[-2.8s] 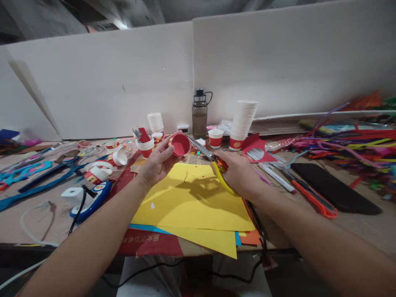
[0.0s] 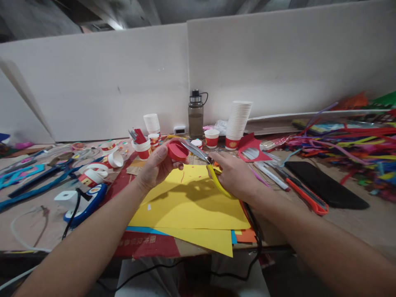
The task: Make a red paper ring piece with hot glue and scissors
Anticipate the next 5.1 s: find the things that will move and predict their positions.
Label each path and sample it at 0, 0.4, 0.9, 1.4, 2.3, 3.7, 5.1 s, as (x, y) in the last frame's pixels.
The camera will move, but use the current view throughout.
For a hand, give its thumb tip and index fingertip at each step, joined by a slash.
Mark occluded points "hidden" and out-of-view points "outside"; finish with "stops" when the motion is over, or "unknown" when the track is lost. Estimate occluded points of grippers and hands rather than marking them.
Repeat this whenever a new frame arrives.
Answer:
left hand: (168, 145)/(182, 143) (161, 138)/(179, 141) (165, 141)/(182, 142) (161, 138)/(180, 140) (160, 138)/(181, 142) (166, 140)/(184, 142) (160, 137)/(184, 149)

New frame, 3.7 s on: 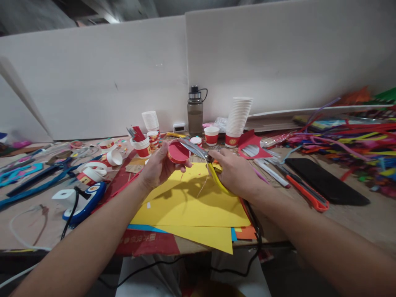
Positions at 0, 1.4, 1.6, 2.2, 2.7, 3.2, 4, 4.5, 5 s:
left hand: (164, 137)/(183, 139) (159, 134)/(183, 146) (157, 134)/(179, 140) (162, 136)/(182, 146) (162, 137)/(179, 141) (165, 137)/(183, 142) (165, 137)/(181, 148) (160, 136)/(180, 140) (159, 135)/(179, 143)

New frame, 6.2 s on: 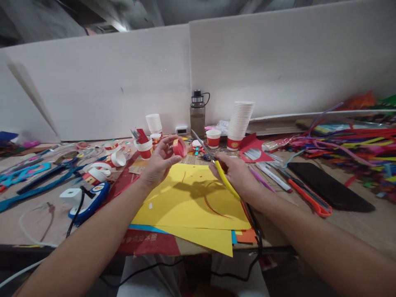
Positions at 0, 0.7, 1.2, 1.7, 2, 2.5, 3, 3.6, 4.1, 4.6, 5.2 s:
red round paper cup piece: (179, 148) (188, 158) (188, 156) (186, 161) (188, 166) (193, 161) (177, 147) (174, 144) stops
yellow-handled scissors: (214, 161) (215, 160) (216, 156) (204, 144) (200, 152) (207, 152) (213, 149) (204, 155) (203, 161) stops
left hand: (182, 157)/(177, 137) (189, 164)/(187, 145) (191, 166)/(186, 146) (178, 148)/(193, 158) (180, 150)/(196, 161) (191, 165)/(196, 152) (184, 159)/(177, 135) (181, 152)/(174, 136) (181, 153)/(174, 136) (181, 152)/(176, 139) (176, 149)/(176, 140)
right hand: (210, 166)/(211, 166) (209, 167)/(209, 164) (208, 164)/(209, 161) (192, 149)/(195, 147) (192, 163)/(194, 157) (200, 164)/(199, 158) (201, 153)/(203, 147) (198, 162)/(194, 150) (200, 165)/(202, 167) (199, 166)/(200, 167) (201, 166)/(198, 161)

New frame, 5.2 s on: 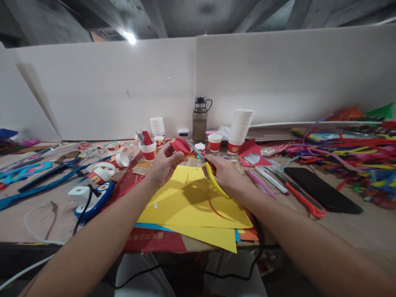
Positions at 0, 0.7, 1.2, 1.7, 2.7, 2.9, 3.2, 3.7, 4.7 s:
red round paper cup piece: (181, 147) (184, 149) (183, 149) (180, 147) (176, 147) (177, 146) (179, 150) (176, 149) (174, 153)
left hand: (185, 151)/(183, 143) (186, 156)/(185, 143) (184, 156)/(185, 143) (176, 150)/(182, 138) (166, 142)/(181, 138) (167, 142)/(178, 137) (169, 144)/(183, 141) (166, 139)/(180, 141) (166, 138)/(182, 149)
right hand: (205, 168)/(202, 164) (203, 167)/(203, 155) (205, 166)/(203, 156) stops

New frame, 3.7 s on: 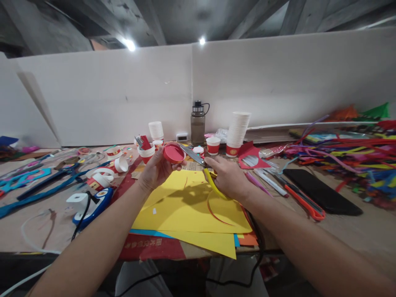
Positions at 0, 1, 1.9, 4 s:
red round paper cup piece: (173, 153) (172, 158) (182, 156) (179, 182)
yellow-handled scissors: (205, 167) (204, 168) (210, 164) (211, 160)
left hand: (163, 144)/(177, 146) (164, 143)/(180, 153) (181, 164)/(181, 144) (184, 184)/(187, 181)

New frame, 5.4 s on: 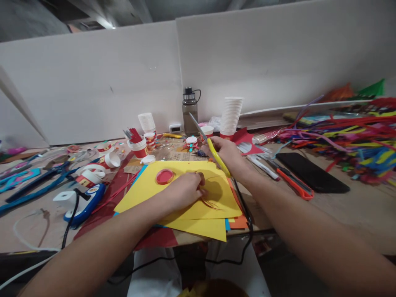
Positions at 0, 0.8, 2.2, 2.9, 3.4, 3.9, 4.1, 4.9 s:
red round paper cup piece: (165, 177) (165, 177) (189, 160) (192, 162) (191, 162) (192, 164) (188, 163) (176, 152)
yellow-handled scissors: (209, 141) (202, 148) (201, 179) (201, 179) (201, 179) (201, 179) (201, 179) (197, 174)
left hand: (203, 191)/(204, 189) (167, 162)/(161, 164) (190, 166)/(189, 158) (185, 156)/(192, 159) (191, 162)/(196, 157) (189, 162)/(193, 152) (188, 162)/(192, 151) (175, 151)/(176, 140)
right hand: (202, 147)/(203, 145) (198, 155)/(199, 153) (197, 161)/(192, 158) (194, 159)/(194, 161) (193, 162)/(194, 163) (195, 159)/(195, 158) (193, 158)/(194, 157) (206, 181)/(204, 173)

